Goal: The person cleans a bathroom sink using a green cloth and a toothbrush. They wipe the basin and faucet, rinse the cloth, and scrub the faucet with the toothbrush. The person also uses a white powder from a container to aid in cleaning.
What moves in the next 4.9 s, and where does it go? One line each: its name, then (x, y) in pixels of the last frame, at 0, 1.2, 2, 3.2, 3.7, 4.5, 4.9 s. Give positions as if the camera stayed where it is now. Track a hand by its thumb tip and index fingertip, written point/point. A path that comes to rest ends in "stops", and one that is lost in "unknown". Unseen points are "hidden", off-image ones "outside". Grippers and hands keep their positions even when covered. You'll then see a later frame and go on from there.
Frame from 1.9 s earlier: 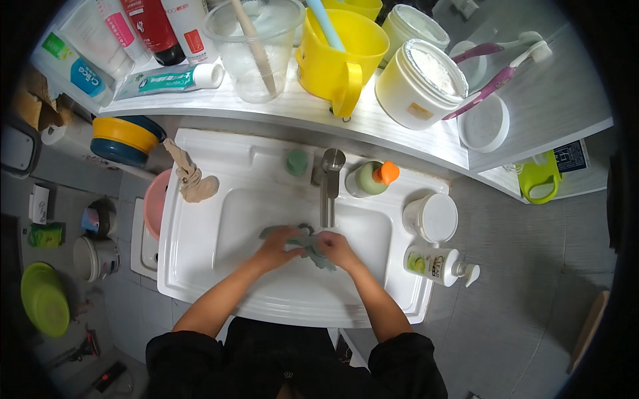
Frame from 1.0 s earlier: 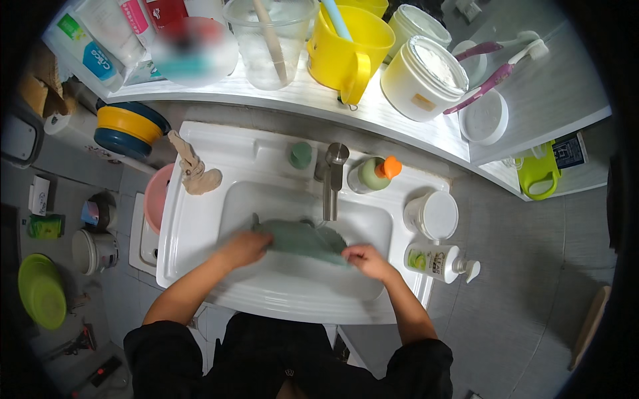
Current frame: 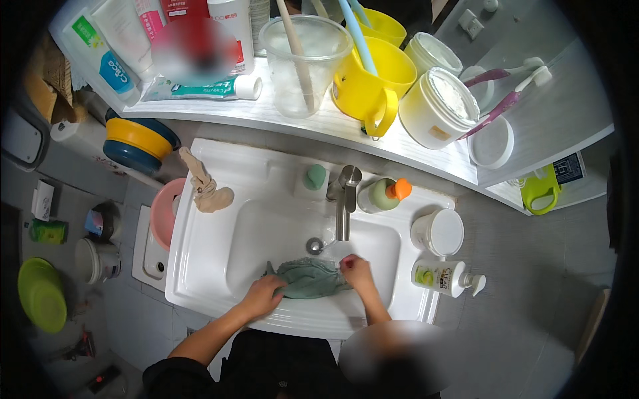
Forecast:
green cloth: (309, 278) (313, 279) (301, 262) (304, 264) (308, 268) stops
metal faucet lever: (349, 189) (349, 189) (362, 181) (366, 189) stops
left hand: (285, 292)/(286, 281) (323, 231)/(326, 228) (301, 279)/(301, 272) (312, 268)/(311, 260) (315, 283)/(313, 276) (278, 270)/(277, 263) (257, 268)/(258, 264)
right hand: (342, 262)/(344, 262) (339, 252)/(345, 251) (366, 197)/(365, 184) (325, 261)/(328, 259) (323, 282)/(327, 273) (335, 294)/(332, 285) (537, 202)/(536, 199)

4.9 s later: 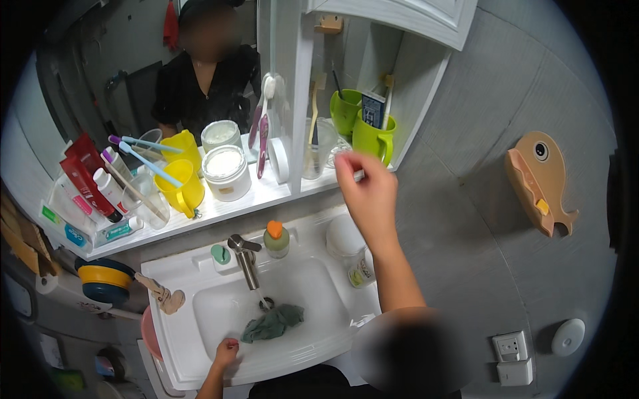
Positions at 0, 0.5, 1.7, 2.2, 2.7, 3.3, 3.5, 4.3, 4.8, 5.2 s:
green cloth: (273, 322) (273, 322) (273, 322) (273, 322) (273, 322) (276, 318) (247, 313) stops
yellow and black toothbrush: (313, 117) (316, 114) (311, 124) (347, 100) (301, 308) (301, 304) (296, 309) (290, 298) (242, 260) (241, 252)
metal faucet lever: (247, 244) (247, 244) (247, 244) (247, 244) (247, 244) (247, 244) (247, 244) (259, 247) stops
left hand: (237, 344)/(237, 341) (240, 351)/(239, 347) (243, 356)/(242, 353) (244, 355)/(244, 352) (243, 335)/(245, 332) (266, 324)/(270, 317) (247, 287)/(251, 272) (255, 246)/(262, 235) (246, 239)/(255, 234) (247, 239)/(255, 233)
right hand: (338, 166)/(340, 164) (319, 111)/(322, 109) (305, 114)/(308, 113) (354, 90)/(357, 90) (305, 310)/(303, 308) (302, 307)/(302, 303) (296, 314)/(296, 311) (295, 303)/(291, 293) (265, 282)/(249, 264) (265, 275)/(249, 255)

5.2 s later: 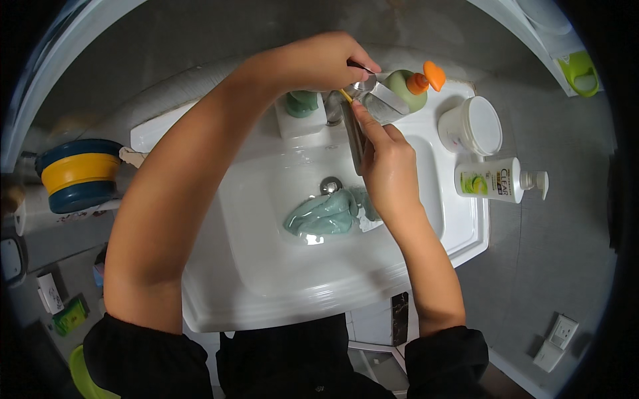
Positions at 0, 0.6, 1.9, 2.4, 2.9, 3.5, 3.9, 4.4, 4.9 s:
yellow and black toothbrush: (350, 101) (380, 148) (357, 128) (356, 123) (368, 124) (392, 110) (387, 131) (375, 110) (365, 99)
left hand: (364, 79)/(373, 74) (362, 78)/(372, 72) (396, 83)/(400, 81) (391, 80)/(396, 81) (392, 80)/(401, 81) (335, 67)/(348, 63) (288, 95)/(299, 86) (227, 184)/(236, 173) (339, 157)/(361, 128)
right hand: (377, 152)/(360, 109) (384, 164)/(379, 138) (356, 142)/(357, 121) (348, 143)/(351, 121) (364, 138)/(364, 116) (396, 116)/(383, 104) (386, 145)/(382, 121) (408, 154)/(384, 115) (402, 153)/(386, 126)

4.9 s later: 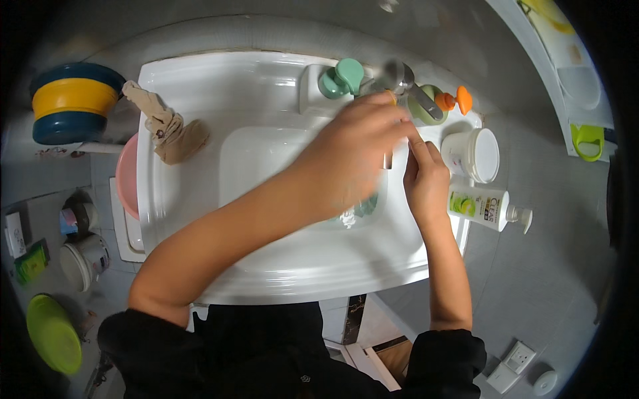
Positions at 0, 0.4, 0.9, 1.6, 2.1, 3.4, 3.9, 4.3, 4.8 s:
yellow and black toothbrush: (395, 101) (388, 122) (391, 100) (392, 88) (392, 107) (427, 71) (439, 77) (433, 80) (394, 117)
left hand: (370, 144)/(398, 125) (441, 164)/(436, 119) (363, 221)/(379, 210) (258, 210)/(266, 206) (248, 215)/(255, 210) (252, 231)/(257, 226) (251, 238)/(257, 234) (251, 244)/(258, 241) (262, 249)/(269, 245)
right hand: (413, 159)/(408, 130) (402, 179)/(404, 166) (394, 150)/(397, 110) (392, 144)/(400, 100) (395, 153)/(398, 117) (441, 74)/(434, 74) (438, 75)/(443, 84) (435, 76)/(437, 82) (418, 154)/(404, 128)

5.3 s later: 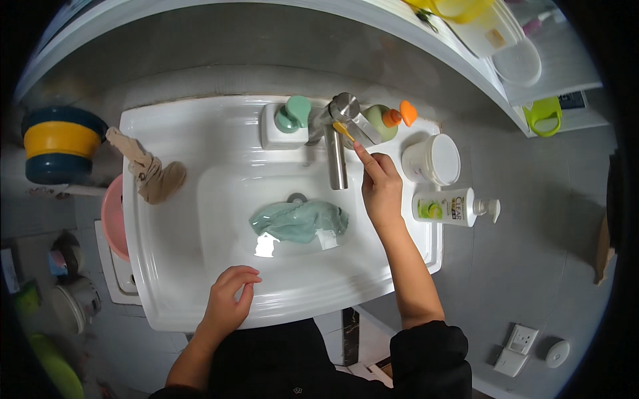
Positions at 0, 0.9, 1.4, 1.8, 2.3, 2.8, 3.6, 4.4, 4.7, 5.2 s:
yellow and black toothbrush: (350, 140) (352, 202) (346, 174) (336, 147) (315, 189) (333, 215) (335, 122) (327, 215) (326, 159) (308, 159)
white soap dispenser with green pump: (286, 124) (286, 124) (286, 124) (286, 124) (286, 124) (286, 124) (262, 124) (256, 124) stops
left hand: (250, 284)/(257, 281) (263, 278)/(271, 274) (260, 278)/(269, 275) (252, 281)/(259, 278) (254, 280)/(262, 277) (249, 268)/(255, 259) (260, 145)/(256, 104) (240, 237)/(242, 227) (241, 248)/(243, 241) (226, 259)/(228, 252)
right hand: (369, 166)/(355, 143) (351, 215)/(347, 201) (349, 185)/(348, 167) (330, 153)/(338, 138) (310, 207)/(317, 181) (342, 227)/(340, 215) (353, 170)/(347, 133) (333, 229)/(334, 215) (332, 166)/(335, 177) (308, 171)/(314, 167)

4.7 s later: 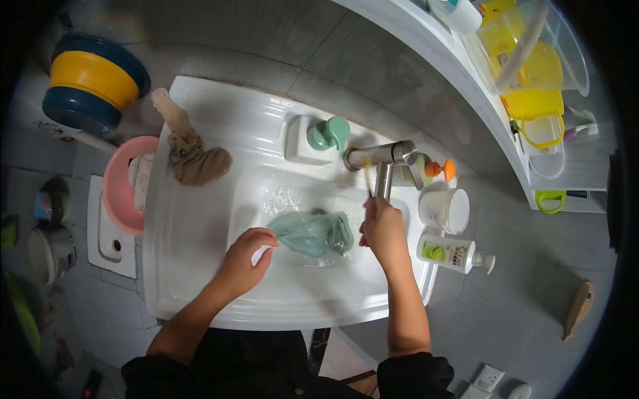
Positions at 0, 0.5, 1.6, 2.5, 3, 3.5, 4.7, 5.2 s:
yellow and black toothbrush: (368, 189) (345, 182) (369, 233) (362, 182) (343, 233) (326, 265) hidden (545, 151)
left hand: (269, 252)/(274, 245) (250, 259)/(255, 253) (246, 262)/(252, 257) (249, 265)/(254, 263) (254, 268)/(259, 264) (264, 293)/(268, 283) (279, 323)/(281, 309) (285, 325)/(288, 310)
right hand: (373, 197)/(371, 206) (343, 193)/(348, 191) (362, 236)/(359, 234) (360, 187)/(355, 194) (345, 238)/(343, 227) (337, 273)/(329, 258) (560, 134)/(555, 132) (559, 154)/(556, 150)

